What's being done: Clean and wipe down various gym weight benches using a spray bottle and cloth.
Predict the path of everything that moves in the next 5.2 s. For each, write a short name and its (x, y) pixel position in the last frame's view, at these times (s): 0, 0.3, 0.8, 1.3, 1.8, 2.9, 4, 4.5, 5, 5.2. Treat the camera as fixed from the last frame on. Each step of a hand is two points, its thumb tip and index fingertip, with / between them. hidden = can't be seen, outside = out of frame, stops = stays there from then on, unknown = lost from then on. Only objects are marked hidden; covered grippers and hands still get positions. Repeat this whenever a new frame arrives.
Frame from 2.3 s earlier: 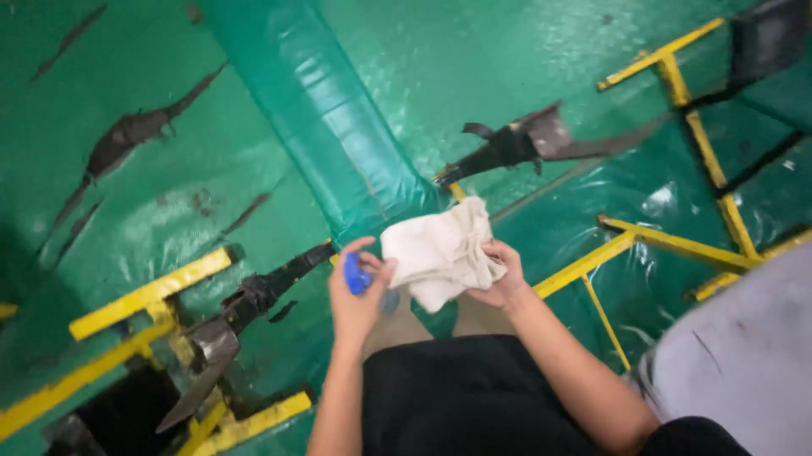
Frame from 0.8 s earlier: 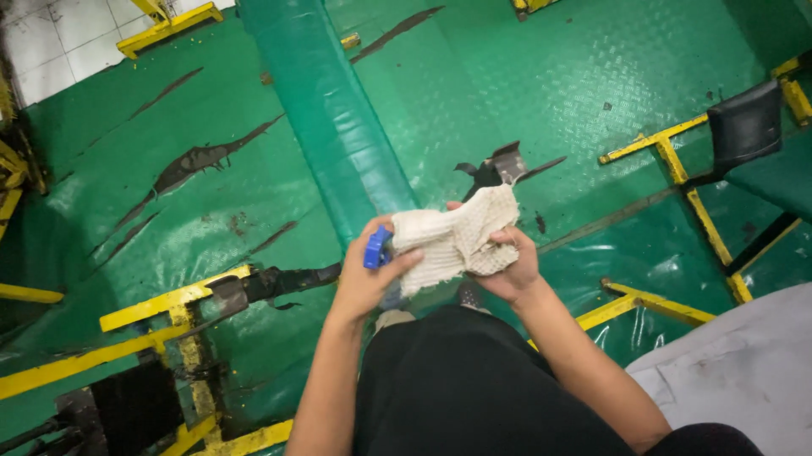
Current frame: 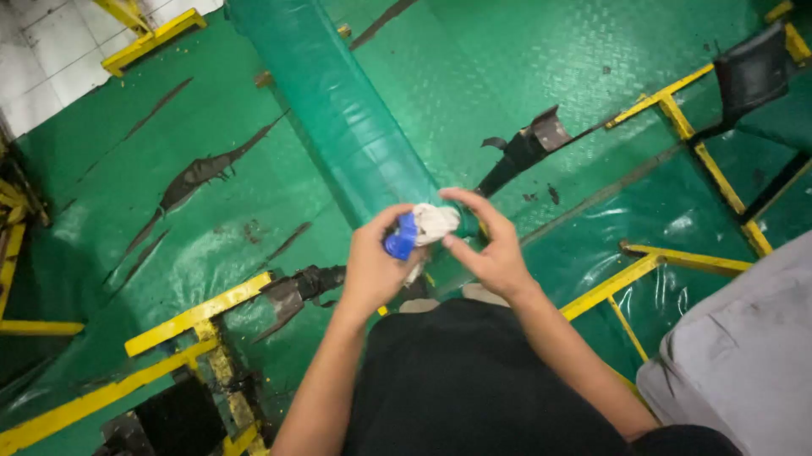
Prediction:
white cleaning cloth: (435, 224) (462, 251) (455, 263) (407, 256) (402, 223) (372, 195) (398, 230) (383, 239) (385, 241) (401, 262)
clear spray bottle with blue trigger: (406, 248) (403, 262) (395, 279) (364, 280) (377, 262) (396, 219) (441, 151) stops
left hand: (427, 248)/(417, 210) (439, 266)/(434, 243) (428, 274)/(423, 266) (400, 283)/(383, 260) (414, 271)/(410, 241) (403, 209)/(384, 201) (400, 230)/(397, 232) (399, 253)/(389, 235) (400, 242)/(395, 240) (400, 239)/(397, 243)
right hand: (446, 242)/(447, 198) (478, 245)/(474, 220) (474, 268)/(477, 224) (429, 261)/(427, 245) (438, 206)/(413, 218) (408, 237)/(397, 198) (432, 156)/(433, 147) (439, 149)/(440, 138) stops

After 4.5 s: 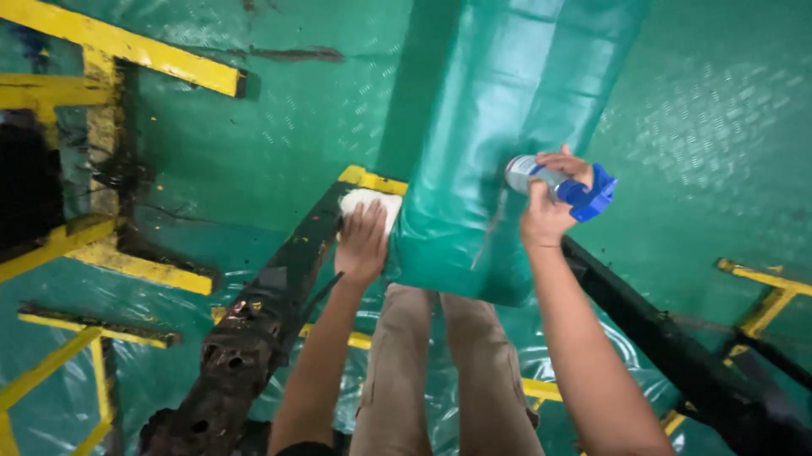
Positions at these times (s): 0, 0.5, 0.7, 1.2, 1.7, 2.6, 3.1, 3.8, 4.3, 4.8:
white cleaning cloth: (372, 209) (374, 211) (381, 248) (366, 220) (368, 351) outside outside outside outside outside
clear spray bottle with blue trigger: (553, 184) (544, 188) (549, 189) (557, 189) (565, 300) outside outside outside outside outside
left hand: (385, 238)/(383, 209) (392, 223)/(387, 217) (394, 216)/(387, 218) (377, 251)/(377, 230) (331, 356)/(337, 346) outside outside outside outside outside
right hand: (541, 178)/(556, 169) (532, 179)/(544, 170) (536, 179)/(548, 170) (545, 181)/(558, 172) (543, 297)/(552, 289) outside outside outside outside outside

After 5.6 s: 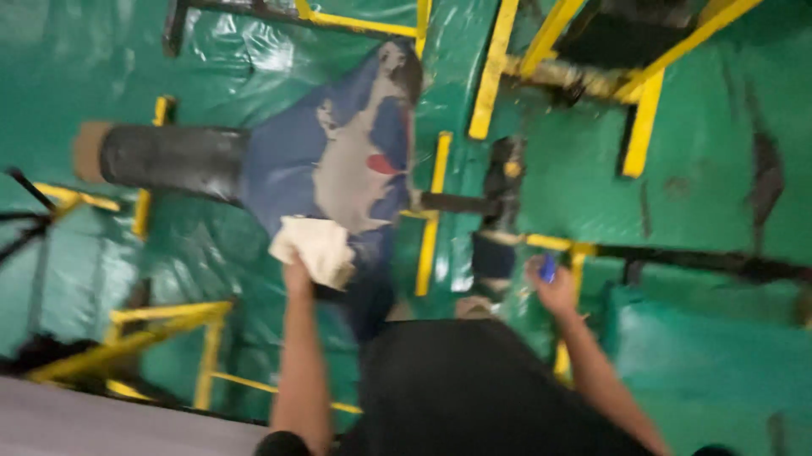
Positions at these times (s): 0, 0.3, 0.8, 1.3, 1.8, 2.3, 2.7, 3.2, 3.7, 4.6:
white cleaning cloth: (315, 248) (328, 255) (336, 266) (313, 264) (321, 235) (343, 222) (313, 199) (371, 195) (354, 199) (243, 183)
clear spray bottle with blue trigger: (542, 271) (498, 240) (438, 256) (478, 292) (469, 268) (460, 251) (456, 254) (442, 278) (378, 285) (202, 269)
left hand: (292, 251)/(290, 245) (305, 255)/(311, 253) (316, 261)/(310, 253) (281, 254)/(302, 247) (326, 248)/(322, 230) (340, 234)/(336, 218) (307, 197)/(310, 188) (384, 261)/(376, 201) (355, 230)/(355, 186) (211, 153)/(249, 158)
right hand: (527, 267)/(532, 262) (486, 244)/(487, 233) (425, 258)/(428, 250) (467, 282)/(470, 277) (455, 261)/(457, 258) (449, 235)/(451, 232) (448, 232)/(461, 217) (441, 256)/(468, 230) (390, 262)/(395, 246) (193, 233)/(219, 218)

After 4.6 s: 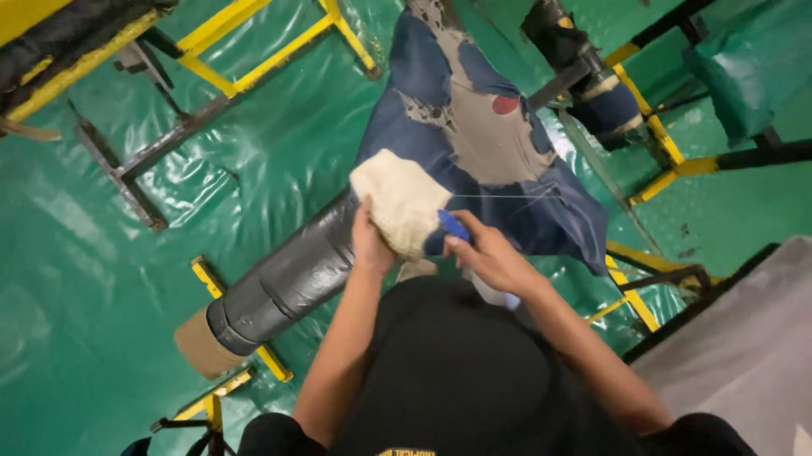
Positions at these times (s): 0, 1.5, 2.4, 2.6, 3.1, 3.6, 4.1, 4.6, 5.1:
white cleaning cloth: (402, 203) (383, 254) (413, 216) (445, 212) (442, 162) (410, 268) (521, 307) (448, 304) (515, 298)
clear spray bottle with blue trigger: (480, 263) (457, 188) (576, 296) (576, 296) (555, 345) (586, 433) outside outside outside
left hand: (364, 197)/(386, 182) (372, 248)/(381, 244) (438, 236)/(424, 213) (462, 240)/(468, 211) (452, 187)/(455, 159) (396, 284)/(415, 274) (520, 298)/(526, 278) (444, 298)/(443, 284) (509, 295)/(509, 283)
right hand: (450, 242)/(446, 221) (415, 130)/(422, 141) (562, 241)/(549, 246) (561, 247)/(548, 250) (551, 296)/(539, 292) (599, 406)/(608, 391) outside outside outside

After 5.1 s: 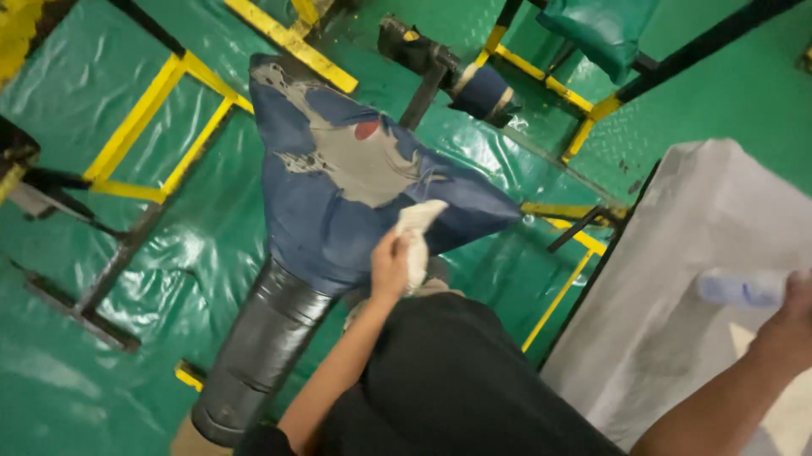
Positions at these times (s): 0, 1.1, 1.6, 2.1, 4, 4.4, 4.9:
white cleaning cloth: (416, 238) (365, 252) (416, 239) (505, 194) (417, 244) (399, 249) (351, 271)
clear spray bottle with blue trigger: (751, 289) hidden hidden (749, 278) hidden (513, 243) (453, 201)
left hand: (407, 236)/(410, 228) (345, 263)/(350, 234) (411, 285)/(438, 244) (434, 200)/(401, 156) (472, 227)/(473, 182) (402, 225)/(384, 192) (343, 247)/(329, 236)
right hand: (796, 284)/(793, 274) (393, 253)/(399, 234) (447, 252)/(434, 238) (484, 205)/(496, 177) unknown

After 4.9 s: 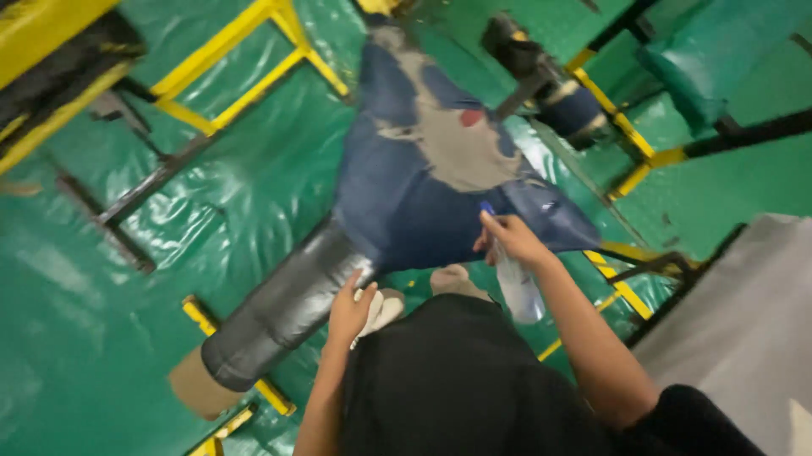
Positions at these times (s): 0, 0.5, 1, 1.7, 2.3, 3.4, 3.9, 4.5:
white cleaning cloth: (378, 310) (330, 331) (326, 337) (361, 350) (352, 390) (333, 435) (335, 408) (356, 418)
clear spray bottle with blue trigger: (513, 272) (436, 109) (439, 94) (355, 265) (328, 291) (199, 398) (393, 305) (315, 366)
left hand: (373, 285)/(358, 268) (318, 308)/(309, 300) (321, 309)/(312, 301) (354, 326)/(351, 326) (328, 370)/(332, 369) (314, 412)/(319, 410) (323, 383)/(326, 380) (353, 393)/(346, 393)
right hand: (485, 209)/(482, 239) (411, 35)/(420, 79) (427, 27)/(430, 67) (325, 237)/(338, 242) (307, 250)/(323, 260) (186, 368)/(204, 362) (381, 252)/(385, 257) (300, 328)/(301, 312)

